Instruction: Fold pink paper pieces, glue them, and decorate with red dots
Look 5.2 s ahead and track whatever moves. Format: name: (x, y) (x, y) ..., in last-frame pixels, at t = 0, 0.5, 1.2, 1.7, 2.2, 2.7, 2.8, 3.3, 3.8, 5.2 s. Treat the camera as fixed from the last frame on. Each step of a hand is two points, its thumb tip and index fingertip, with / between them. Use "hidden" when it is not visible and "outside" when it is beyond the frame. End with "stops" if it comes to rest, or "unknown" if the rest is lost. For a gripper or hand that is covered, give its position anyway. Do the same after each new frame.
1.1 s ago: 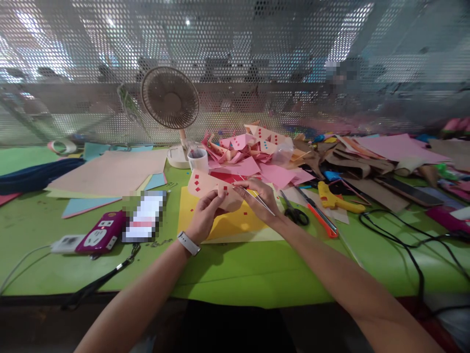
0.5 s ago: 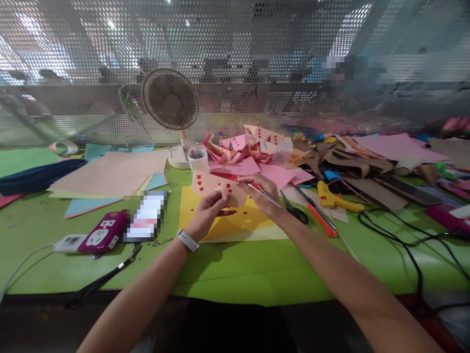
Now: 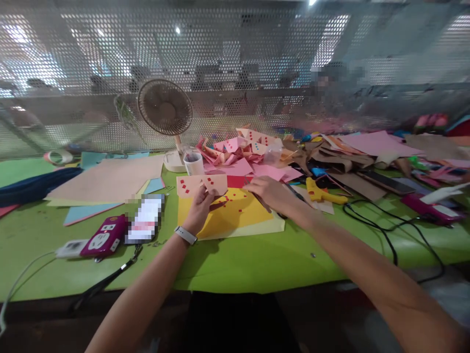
metal tweezers: (258, 199) (263, 213) stops
yellow hot glue gun: (319, 193) (315, 189) (340, 165) (250, 195) (249, 197) (248, 198) (248, 198) (248, 199) (248, 199) (320, 190)
left hand: (218, 190)/(218, 186) (219, 189)/(216, 190) (219, 189)/(217, 191) (222, 191)/(222, 192) (225, 193)/(225, 193) (225, 193)/(226, 194) (226, 193)/(226, 194) (226, 193)/(226, 194) (226, 193)/(226, 193) (218, 188)/(214, 192)
right hand: (252, 191)/(243, 192) (315, 194)/(305, 187) (331, 178)/(332, 170) (245, 205)/(246, 203) (244, 206)/(249, 205) (244, 207)/(248, 205) (244, 206)/(249, 205) (245, 209)/(247, 207) (245, 208)/(246, 206) (324, 199)/(319, 191)

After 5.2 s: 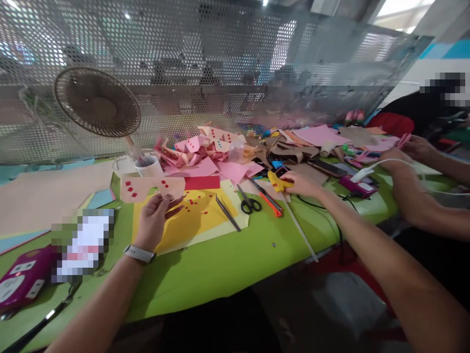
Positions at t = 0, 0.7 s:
pale pink paper piece with red dots: (152, 188) (135, 188)
left hand: (174, 195)/(171, 200) (159, 190)/(158, 196)
right hand: (282, 190)/(278, 183) (228, 218)/(235, 217)

